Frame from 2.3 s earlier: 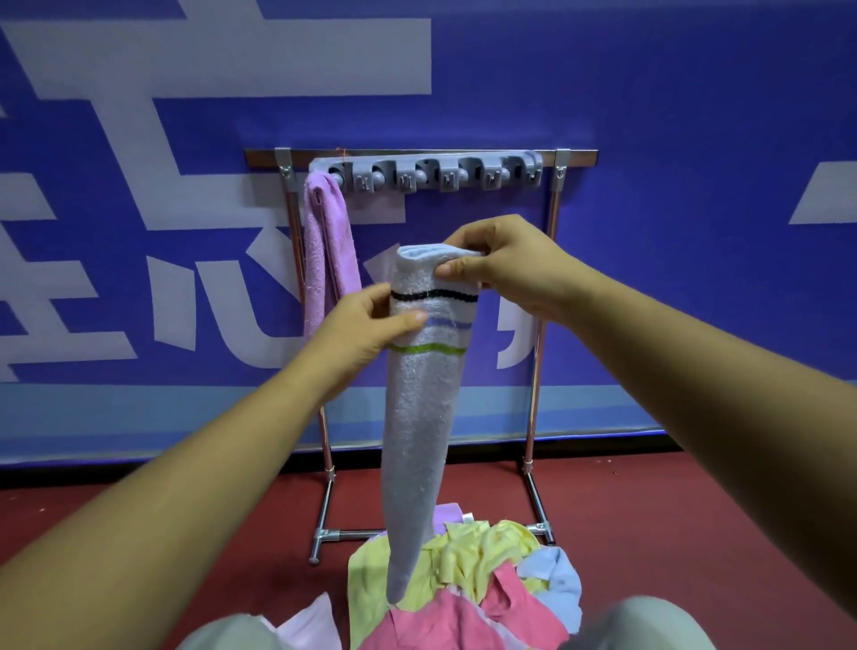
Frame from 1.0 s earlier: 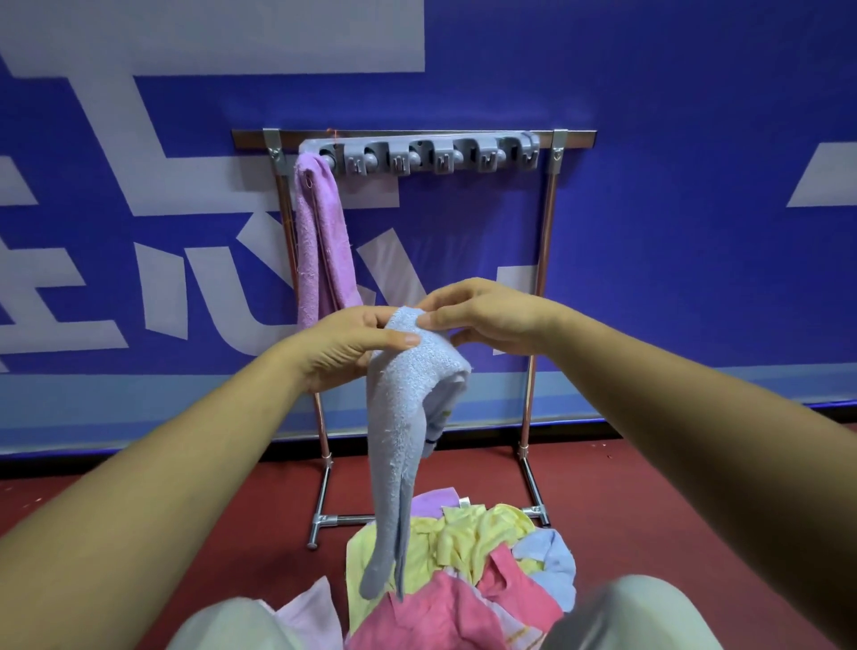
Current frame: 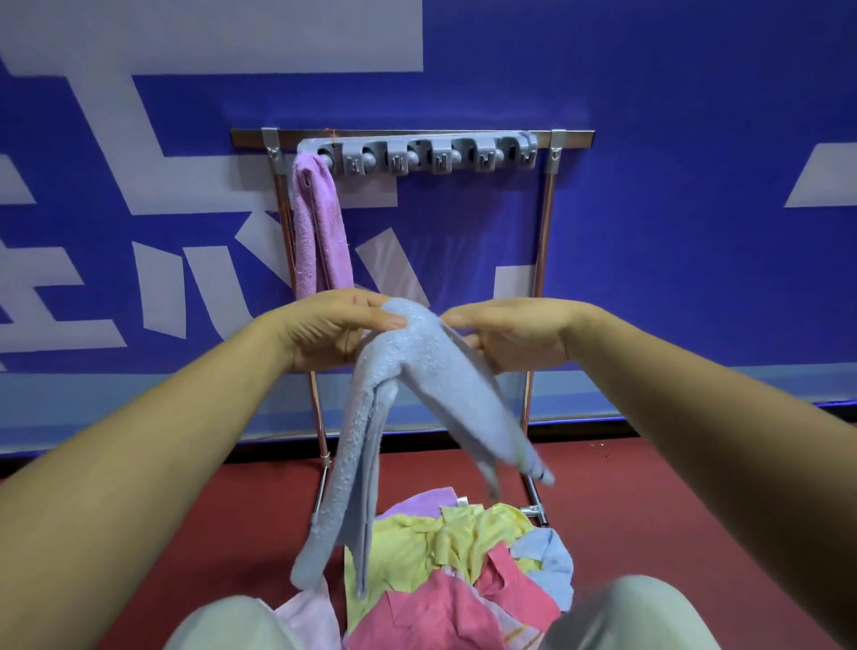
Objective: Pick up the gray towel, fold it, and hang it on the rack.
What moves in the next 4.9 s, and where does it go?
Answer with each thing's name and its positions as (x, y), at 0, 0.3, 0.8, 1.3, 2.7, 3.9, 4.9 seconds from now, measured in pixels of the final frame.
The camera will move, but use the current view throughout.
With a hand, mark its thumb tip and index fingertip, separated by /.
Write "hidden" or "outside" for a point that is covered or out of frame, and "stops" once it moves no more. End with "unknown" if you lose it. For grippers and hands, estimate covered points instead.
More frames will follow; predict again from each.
gray towel with stripes: (408, 369) (416, 378) (423, 312) (414, 232) (348, 224) (349, 228) (358, 245)
left hand: (411, 333)/(427, 335) (414, 332)/(431, 335) (415, 279)/(426, 281) (391, 204)/(398, 206) (328, 146)/(324, 137) (341, 172)/(346, 164) (346, 262)/(344, 253)
right hand: (441, 330)/(428, 351) (431, 334)/(441, 332) (444, 283)/(440, 284) (424, 215)/(426, 223) (360, 137)/(359, 133) (363, 192)/(370, 200) (385, 253)/(393, 251)

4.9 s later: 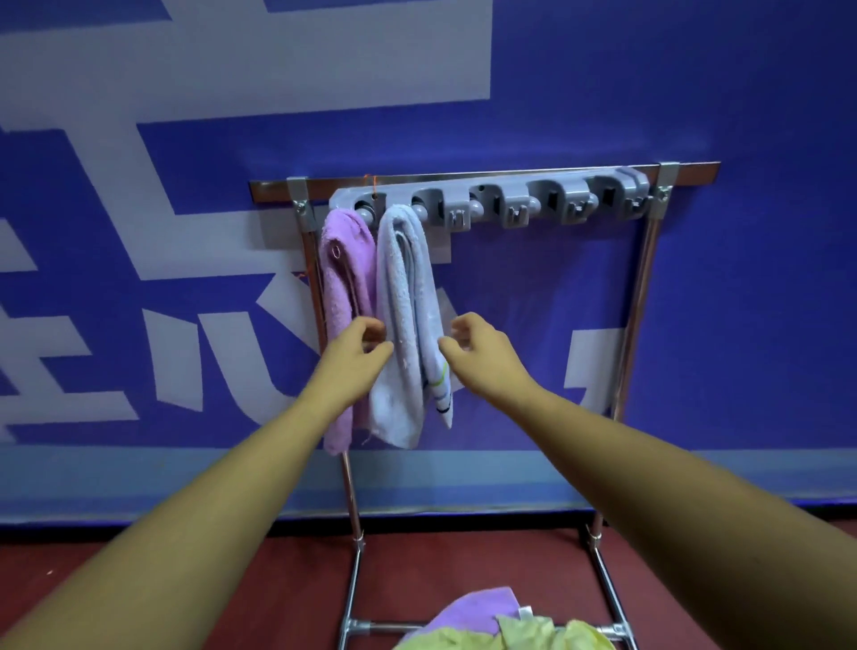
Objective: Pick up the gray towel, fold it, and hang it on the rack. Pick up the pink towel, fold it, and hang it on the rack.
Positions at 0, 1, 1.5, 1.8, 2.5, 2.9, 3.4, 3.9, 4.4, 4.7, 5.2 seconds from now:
left hand: (389, 350)/(387, 335) outside outside outside (465, 560)/(472, 551) (482, 461)/(490, 454) (551, 485)/(547, 483) (416, 508)/(404, 524) (383, 421)/(372, 444) (387, 384)/(406, 369) (515, 450)/(510, 456)
right hand: (443, 340)/(451, 331) outside outside outside (531, 555)/(551, 564) (569, 501)/(586, 494) (582, 488)/(568, 486) (665, 402)/(686, 418) (691, 394)/(718, 409) (708, 367)/(713, 373) (603, 369)/(605, 354)

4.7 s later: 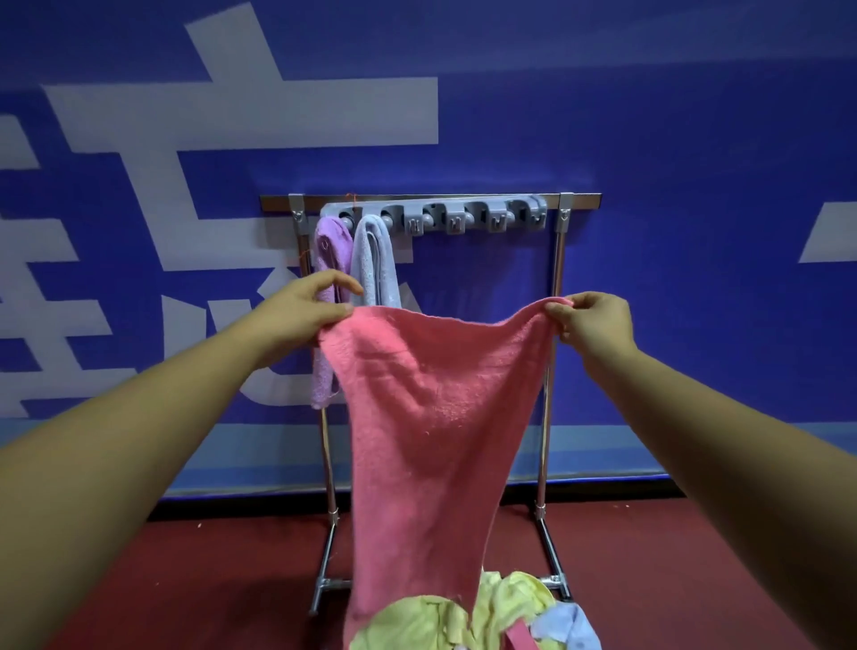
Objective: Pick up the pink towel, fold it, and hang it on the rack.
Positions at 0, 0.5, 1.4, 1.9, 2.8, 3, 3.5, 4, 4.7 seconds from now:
pink towel: (428, 442) (428, 460) (394, 460) (430, 446) (412, 430) (409, 438) (432, 465) (433, 467) (387, 471)
left hand: (356, 309)/(367, 300) (417, 324)/(416, 330) (430, 330)/(408, 351) (384, 313)/(364, 320) (363, 271)/(366, 273) (369, 273)/(370, 279) (410, 321)/(430, 320) (440, 302)/(441, 304) (435, 292)/(424, 292)
right hand: (551, 310)/(552, 312) (478, 300)/(480, 292) (436, 310)/(443, 313) (496, 307)/(500, 315) (491, 272)/(499, 264) (494, 275)/(494, 271) (494, 280)/(497, 284) (446, 294)/(451, 297) (428, 305)/(424, 301)

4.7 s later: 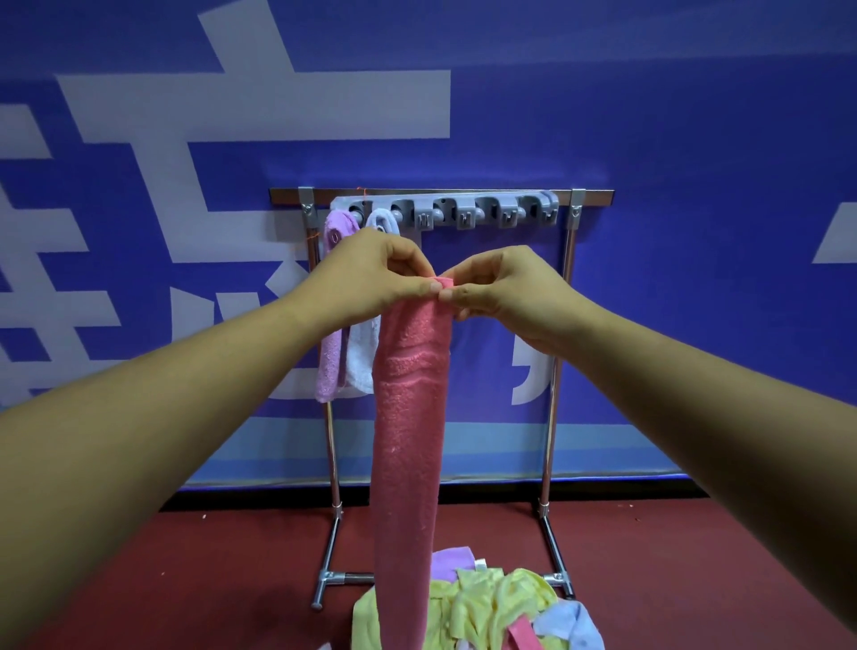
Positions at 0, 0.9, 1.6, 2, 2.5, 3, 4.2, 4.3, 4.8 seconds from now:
pink towel: (407, 462) (445, 460) (441, 457) (460, 450) (428, 422) (404, 436) (450, 345) (458, 334) (440, 270)
left hand: (450, 285)/(439, 285) (431, 292)/(436, 285) (438, 291)/(437, 284) (455, 405)/(459, 382) (428, 434)/(423, 421) (439, 371)/(445, 370) (436, 282)/(457, 287) (440, 280)/(443, 292) (433, 214)/(438, 207)
right hand: (442, 299)/(438, 294) (477, 274)/(471, 276) (457, 292)/(460, 291) (464, 268)/(469, 263) (548, 279)/(545, 281) (468, 346)/(462, 348) (461, 287)/(466, 292) (469, 271)/(475, 273) (468, 213)/(474, 218)

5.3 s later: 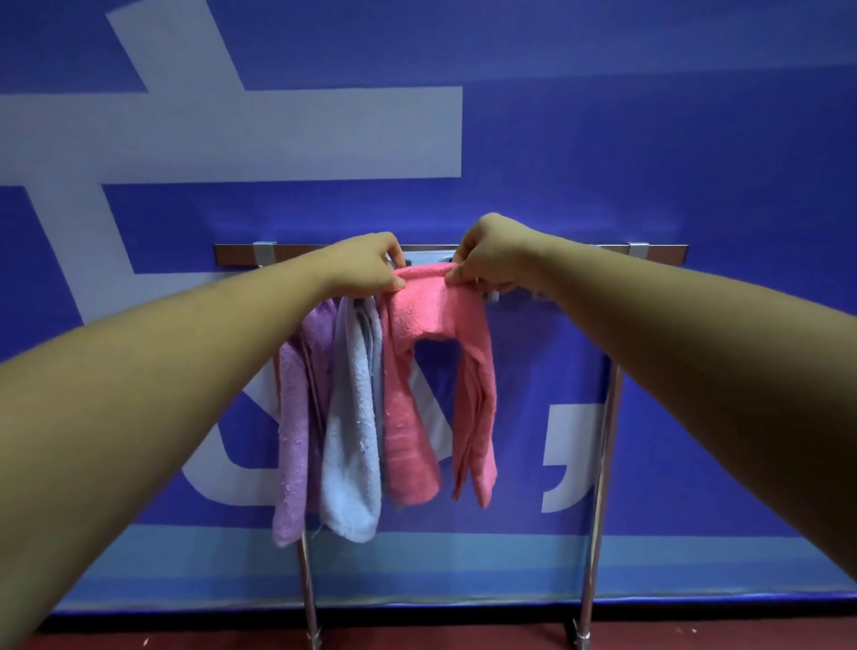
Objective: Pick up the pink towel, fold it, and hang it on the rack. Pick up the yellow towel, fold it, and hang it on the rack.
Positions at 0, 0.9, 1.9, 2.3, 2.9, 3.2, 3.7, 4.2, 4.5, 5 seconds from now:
pink towel: (431, 335) (412, 417) (413, 493) stops
left hand: (404, 284)/(402, 269) (416, 306)/(425, 284) outside outside outside outside outside outside (400, 625)/(432, 608) outside/(478, 599)
right hand: (447, 280)/(463, 280) (447, 305)/(437, 307) outside outside outside outside outside outside outside outside

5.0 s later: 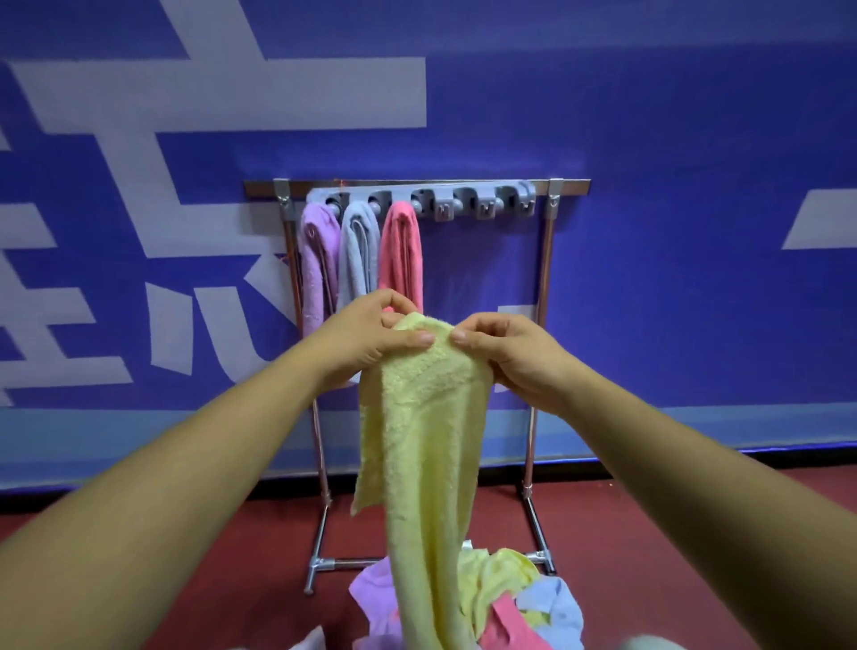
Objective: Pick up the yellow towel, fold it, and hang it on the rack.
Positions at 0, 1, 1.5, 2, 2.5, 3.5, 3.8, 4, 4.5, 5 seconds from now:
yellow towel: (428, 462) (411, 467) (387, 456) (359, 471) (340, 482) (388, 465) (383, 464) (381, 446) (383, 452) (398, 486)
left hand: (432, 339)/(422, 321) (342, 421)/(325, 426) (344, 354)/(361, 352) (389, 325)/(381, 327) (377, 292)/(371, 303) (347, 339)/(353, 348) (339, 305)/(328, 321) (339, 267)/(334, 278) (338, 266)/(340, 272) (377, 319)/(408, 313)
right hand: (450, 336)/(453, 345) (500, 275)/(498, 283) (515, 291)/(512, 292) (450, 300)/(446, 301) (385, 318)/(387, 319) (472, 273)/(461, 282) (476, 262)/(470, 274) (467, 250)/(458, 263) (475, 252)/(472, 248) (477, 243)/(476, 251)

